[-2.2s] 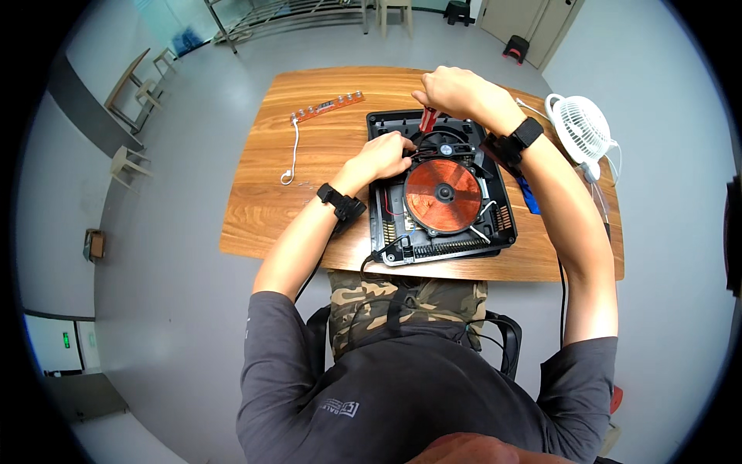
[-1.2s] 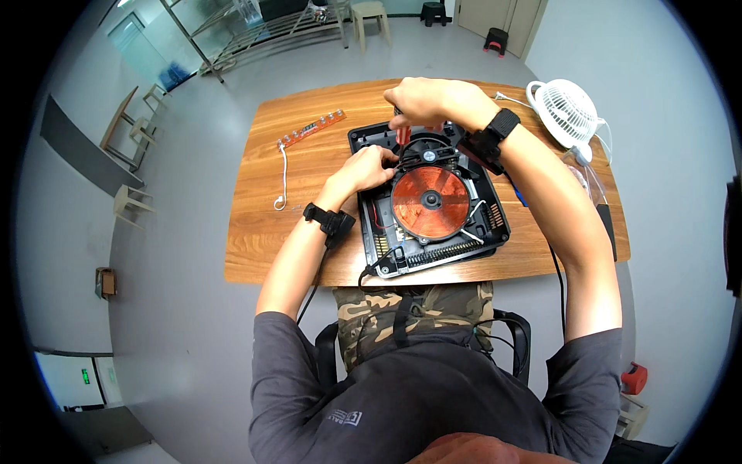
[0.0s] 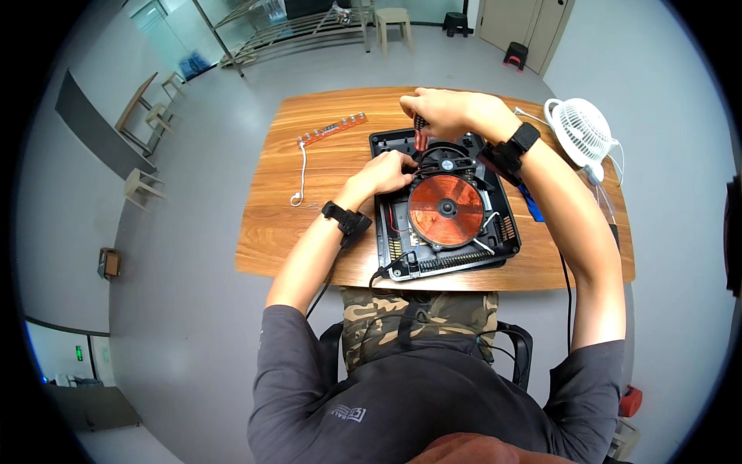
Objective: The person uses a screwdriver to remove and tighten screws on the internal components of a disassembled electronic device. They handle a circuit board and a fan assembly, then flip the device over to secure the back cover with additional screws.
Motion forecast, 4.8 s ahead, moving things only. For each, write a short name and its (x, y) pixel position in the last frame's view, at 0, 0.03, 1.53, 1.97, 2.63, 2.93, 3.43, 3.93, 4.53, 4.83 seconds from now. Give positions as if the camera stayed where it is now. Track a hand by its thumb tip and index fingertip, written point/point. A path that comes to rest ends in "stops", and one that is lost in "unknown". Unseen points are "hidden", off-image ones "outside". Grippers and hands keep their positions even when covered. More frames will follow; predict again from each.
right hand: (417, 129)/(422, 113) (418, 130)/(423, 115) (411, 127)/(435, 124) (416, 133)/(430, 128) (428, 141)/(434, 120) (411, 123)/(440, 125) (423, 128)/(438, 118) (429, 137)/(428, 118) (421, 133)/(435, 121) (414, 131)/(433, 127)

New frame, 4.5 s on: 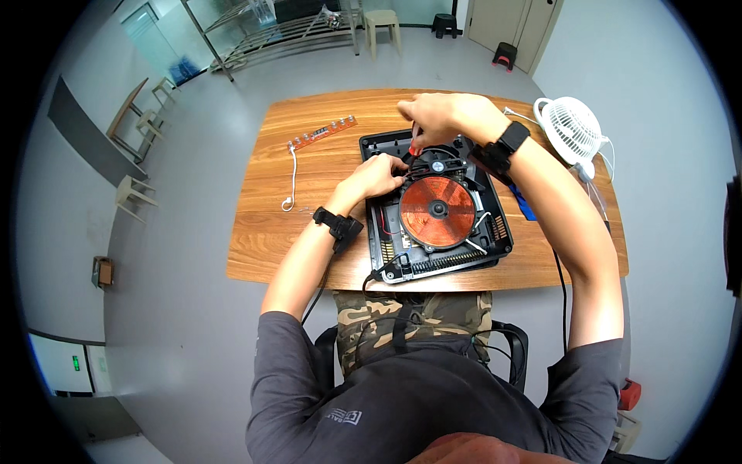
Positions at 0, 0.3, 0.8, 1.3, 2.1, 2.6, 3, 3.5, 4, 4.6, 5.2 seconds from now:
red and black screwdriver: (415, 143) (412, 146) (410, 145) (412, 146) (420, 150) (506, 137) (501, 165) (499, 182) (504, 186) (498, 189) (498, 189)
left hand: (401, 180)/(402, 166) (402, 181)/(403, 168) (402, 181)/(402, 168) (402, 179)/(402, 166) (402, 179)/(403, 166) (403, 179)/(407, 165) (398, 178)/(404, 156) (383, 196)/(396, 172) (361, 174)/(364, 160) (314, 148)/(311, 127) (304, 131)/(306, 119)
right hand: (409, 135)/(422, 123) (402, 134)/(420, 129) (408, 146)/(413, 128) (408, 144)/(431, 133) (412, 140)/(434, 137) (506, 134)/(518, 138) (502, 166)/(511, 167) (495, 186)/(506, 183) (496, 178)/(510, 183) (504, 163)/(513, 168) (485, 145)/(495, 149)

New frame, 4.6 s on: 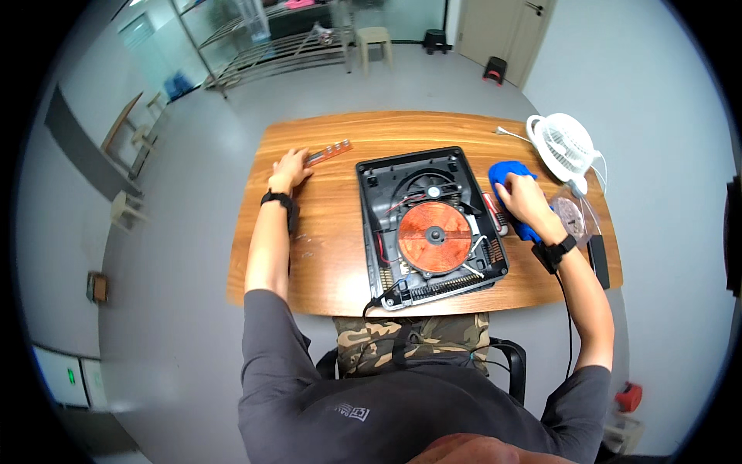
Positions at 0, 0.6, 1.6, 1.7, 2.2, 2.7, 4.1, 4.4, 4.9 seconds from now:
long orange circuit board: (320, 155) (314, 144) (427, 160) (428, 160) (423, 164) (409, 165) stops
white ribbon cable: (288, 205) (287, 202) (366, 209) (369, 204) (368, 206) (362, 215) (367, 215) stops
left hand: (310, 172)/(306, 149) (300, 155)/(302, 143) (400, 170)/(404, 155) (403, 170)/(406, 157) (400, 173)/(403, 161) (366, 180)/(368, 160) (374, 184)/(369, 169) stops
right hand: (499, 185)/(507, 189) (480, 167)/(489, 171) (460, 164)/(455, 151) (459, 166)/(453, 153) (450, 166)/(443, 154) stops

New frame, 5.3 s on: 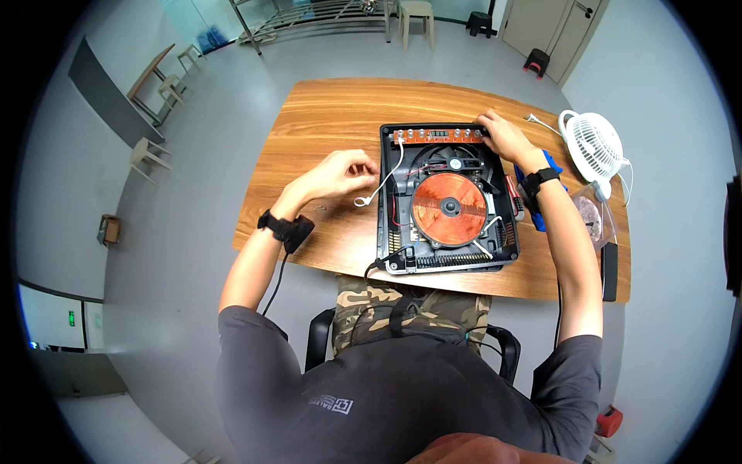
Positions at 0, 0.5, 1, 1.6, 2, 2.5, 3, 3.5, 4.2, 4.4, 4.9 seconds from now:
white ribbon cable: (385, 177) (384, 181) (400, 192) (394, 195) (392, 194) (392, 196) (391, 199) (392, 199) (400, 185) (397, 172) (402, 153)
left hand: (372, 180)/(375, 171) (374, 207)/(375, 200) (392, 220)/(396, 212) (380, 199)/(383, 191) (376, 187)/(380, 179) (384, 199)/(390, 194) (383, 194)/(383, 187) (385, 197)/(389, 190) (400, 212)/(400, 201) (405, 214)/(408, 194) (405, 207)/(412, 183)
right hand: (484, 138)/(474, 123) (408, 170)/(394, 164) (406, 181)/(399, 175) (400, 183)/(395, 184) (401, 185)/(399, 186) (397, 185)/(395, 183) (400, 190)/(395, 188) (396, 190)/(393, 187) (398, 177)/(397, 171) (400, 181)/(400, 175) (408, 181)/(406, 178)

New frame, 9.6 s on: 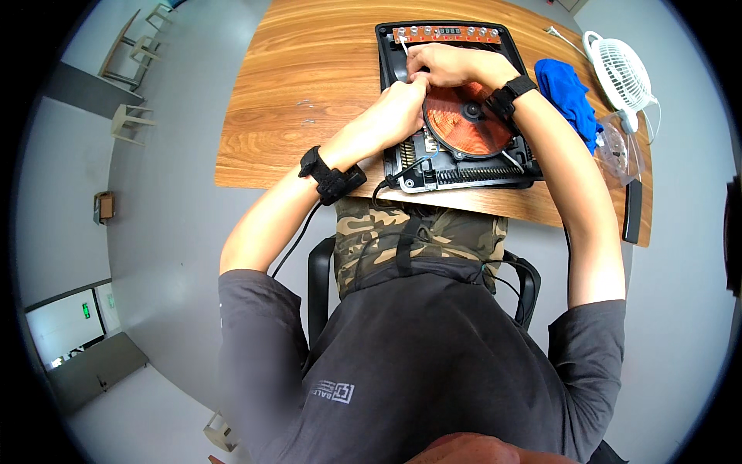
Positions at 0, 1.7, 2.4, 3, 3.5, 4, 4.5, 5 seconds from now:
white ribbon cable: (406, 50) (410, 84) (410, 84) (407, 90) (412, 56) (410, 54) (413, 58) (411, 61)
left hand: (416, 112)/(422, 89) (419, 127)/(435, 100) (414, 128)/(430, 105) (415, 133)/(425, 113) (416, 147)/(421, 128) (417, 148)/(421, 131) (418, 146)/(417, 136) (416, 146)/(415, 130)
right hand: (417, 85)/(410, 77) (413, 83)/(412, 82) (419, 79)/(415, 77) (354, 83)/(350, 84) (325, 98)/(327, 93) (329, 93)/(336, 92) (326, 98)/(327, 94) (321, 103)/(319, 100)

